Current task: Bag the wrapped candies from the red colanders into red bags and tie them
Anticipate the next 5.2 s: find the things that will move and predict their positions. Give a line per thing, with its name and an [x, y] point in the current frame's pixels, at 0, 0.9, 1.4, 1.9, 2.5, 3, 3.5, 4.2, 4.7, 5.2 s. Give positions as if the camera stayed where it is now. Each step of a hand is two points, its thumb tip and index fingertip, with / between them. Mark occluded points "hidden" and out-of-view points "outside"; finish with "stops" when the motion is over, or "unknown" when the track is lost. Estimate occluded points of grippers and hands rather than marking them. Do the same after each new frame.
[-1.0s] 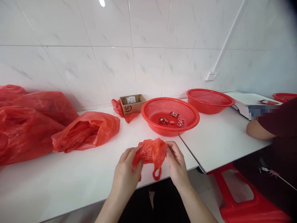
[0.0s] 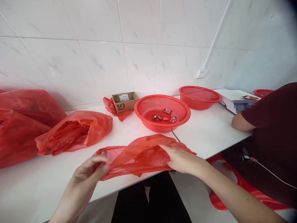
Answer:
red plastic bag: [142, 157] [153, 180] [143, 174] [133, 168] [129, 171] [128, 168] [138, 166] [139, 163] [135, 163] [134, 166]
red colander: [162, 113] [162, 112] [169, 122] stops
dark red candy with gold lettering: [157, 118] [157, 118] [162, 123] [163, 123] [134, 147] [133, 154] [127, 156] stops
small orange-red candy: hidden hidden hidden hidden hidden hidden hidden [150, 129] [125, 170] [125, 170]
left hand: [109, 163]/[109, 158] [114, 184]/[118, 178] unknown
right hand: [171, 163]/[157, 144] [168, 130]/[165, 123] [162, 128]/[161, 123] [165, 127]/[161, 121] [132, 153]/[134, 158] [140, 154]/[136, 147] unknown

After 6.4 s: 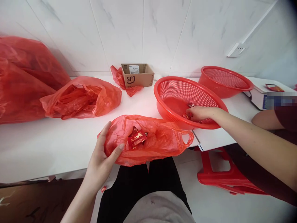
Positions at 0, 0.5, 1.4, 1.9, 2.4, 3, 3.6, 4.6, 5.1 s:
red plastic bag: [145, 141] [147, 140] [147, 142] [147, 142] [148, 145] [150, 145] [144, 149] [134, 136] [131, 135]
red candy packet with white dots: [191, 112] [185, 105] [148, 144] stops
small red and yellow candy: [188, 116] [188, 116] [180, 105] [151, 145] stops
dark red candy with white label: [191, 105] hidden hidden hidden [191, 109] [185, 105] [153, 141] stops
left hand: [123, 141]/[110, 122] [123, 139]/[110, 121] [123, 141]/[109, 121] [123, 141]/[110, 121] [124, 140]/[111, 121] [127, 139]/[114, 120] [125, 141]/[111, 122] [108, 125]/[97, 104] [99, 131]/[82, 109]

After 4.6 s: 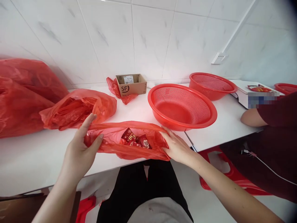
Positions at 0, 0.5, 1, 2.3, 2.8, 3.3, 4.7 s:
red plastic bag: [128, 141] [124, 140] [137, 146] [132, 132] [132, 137] [127, 134] [127, 132]
left hand: [103, 132]/[92, 114] [94, 137]/[79, 119] [122, 151]/[122, 143] [68, 106]/[67, 113] [61, 88]/[77, 102] [62, 82]/[85, 82] [93, 92]/[99, 78]
right hand: [164, 146]/[157, 129] [177, 134]/[171, 116] [153, 156]/[146, 138] [170, 125]/[189, 123] [169, 107]/[189, 107] [177, 69]/[184, 62] [169, 62]/[168, 69]

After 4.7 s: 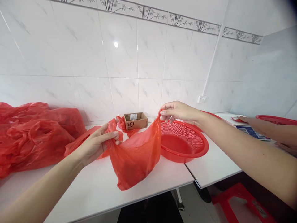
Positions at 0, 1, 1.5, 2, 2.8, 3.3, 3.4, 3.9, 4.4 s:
red plastic bag: [135, 156] [131, 158] [136, 172] [138, 149] [148, 160] [153, 167] stops
left hand: [121, 131]/[122, 123] [138, 144]/[140, 147] [135, 139]/[142, 134] [120, 155]/[123, 158] [133, 153]/[134, 158] [143, 161]/[148, 152] [142, 161]/[147, 153] [143, 158]/[147, 151] [127, 161]/[131, 161]
right hand: [159, 115]/[159, 117] [140, 129]/[135, 127] [141, 137]/[142, 142] [161, 133]/[163, 136] [160, 146]/[159, 149] [150, 156]/[149, 153] [150, 157]/[149, 154] [159, 149]/[160, 154] [171, 143]/[176, 151]

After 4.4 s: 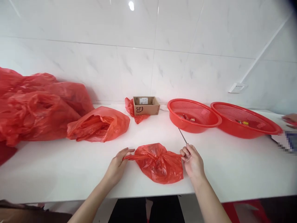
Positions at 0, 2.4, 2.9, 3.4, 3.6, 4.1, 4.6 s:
red plastic bag: hidden hidden hidden hidden [110, 121] [165, 145] [164, 148]
red bag stuffed with bags: [99, 125] [99, 125] [99, 123] [87, 129] [80, 137] [96, 133] [96, 133]
left hand: [129, 153]/[134, 152] [33, 145]/[43, 143] [108, 123]/[107, 120] [98, 117]/[91, 119] [108, 101]/[110, 112] [125, 164]/[125, 153] [154, 167]/[156, 155]

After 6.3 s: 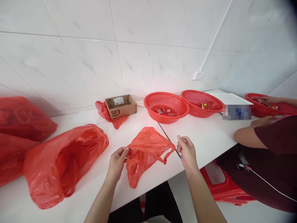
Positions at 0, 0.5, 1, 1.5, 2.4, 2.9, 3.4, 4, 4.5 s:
red plastic bag: [146, 152] [141, 154] [138, 150] [140, 152] [140, 164] [140, 168] [139, 172] [140, 171] [130, 167]
red colander: [167, 107] [167, 107] [167, 107] [167, 107] [167, 107] [172, 121] [176, 126] stops
long red candy packet: hidden hidden hidden hidden hidden [170, 120] [164, 126] [145, 159] [137, 157]
left hand: [131, 147]/[131, 153] [121, 147]/[123, 150] [143, 164]/[143, 155] [141, 172]/[138, 175] [117, 170]/[118, 157] unknown
right hand: [178, 136]/[182, 144] [152, 161]/[148, 153] [153, 153]/[151, 143] [155, 131]/[154, 123] [156, 132]/[150, 123] [167, 141]/[167, 134] [160, 131]/[163, 123] [150, 150]/[146, 149] [147, 149]/[147, 152]

